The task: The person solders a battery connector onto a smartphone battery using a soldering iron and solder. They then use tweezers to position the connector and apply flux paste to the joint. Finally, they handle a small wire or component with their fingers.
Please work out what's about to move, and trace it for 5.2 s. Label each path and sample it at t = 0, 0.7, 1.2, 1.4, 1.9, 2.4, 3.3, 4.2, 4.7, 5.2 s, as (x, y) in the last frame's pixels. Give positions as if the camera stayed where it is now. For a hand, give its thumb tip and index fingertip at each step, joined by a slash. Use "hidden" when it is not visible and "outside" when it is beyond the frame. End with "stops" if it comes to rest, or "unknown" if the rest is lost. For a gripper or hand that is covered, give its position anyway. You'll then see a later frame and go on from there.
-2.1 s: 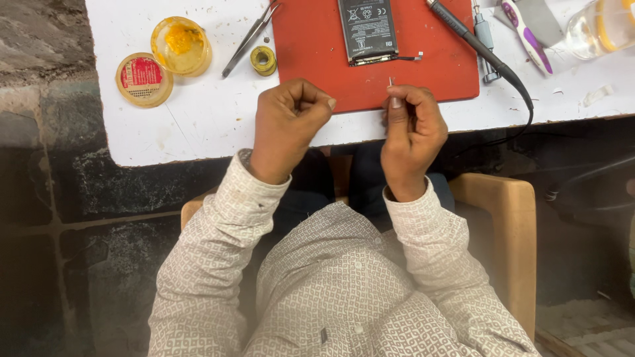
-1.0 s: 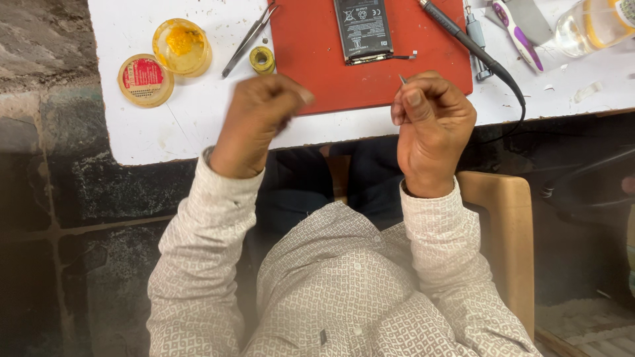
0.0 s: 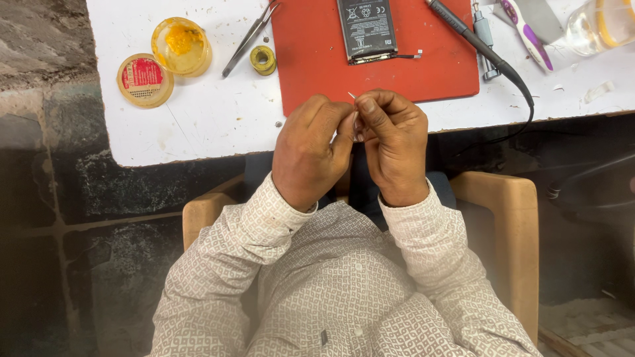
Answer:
small thin metal wire: (353, 96) (382, 87) (352, 100) (348, 101) stops
left hand: (351, 116)/(348, 113) (332, 109)/(328, 110) (331, 112)/(327, 114) stops
right hand: (367, 101)/(361, 104) (379, 103)/(377, 93) (359, 107)/(362, 101) (356, 109)/(356, 106) stops

